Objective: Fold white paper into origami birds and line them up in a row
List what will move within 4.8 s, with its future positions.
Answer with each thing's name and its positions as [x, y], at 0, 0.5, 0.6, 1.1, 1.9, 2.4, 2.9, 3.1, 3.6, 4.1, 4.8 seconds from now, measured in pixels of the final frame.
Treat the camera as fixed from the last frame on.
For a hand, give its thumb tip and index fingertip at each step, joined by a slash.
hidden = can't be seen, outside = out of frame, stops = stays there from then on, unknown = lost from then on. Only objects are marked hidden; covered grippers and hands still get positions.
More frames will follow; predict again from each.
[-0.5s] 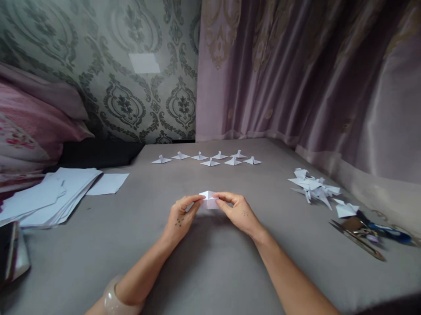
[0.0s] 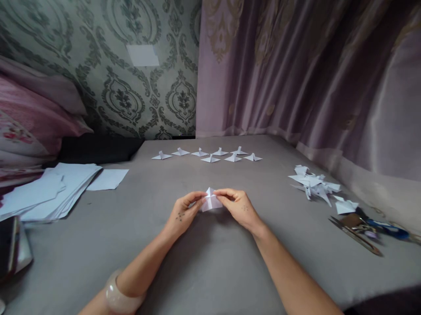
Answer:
folded white origami paper: [210, 200] [210, 198] [210, 200] [211, 209] [206, 207] [209, 204] [212, 210] [211, 199] stops
left hand: [206, 199]/[209, 197] [204, 202]/[209, 200] [206, 204]/[210, 204] [209, 204]/[207, 207] [207, 198]/[203, 203] [206, 199]/[203, 197] [212, 207]/[210, 206] [209, 202]/[203, 201] [211, 204]/[206, 196] [209, 202]/[205, 197] [209, 200]/[209, 197]
right hand: [217, 196]/[212, 194] [215, 199]/[211, 200] [215, 201]/[211, 201] [215, 201]/[213, 203] [208, 203]/[207, 202] [212, 198]/[213, 198] [212, 203]/[212, 194] [211, 200]/[212, 193] [210, 201]/[211, 199] [212, 199]/[215, 197] [210, 199]/[212, 195]

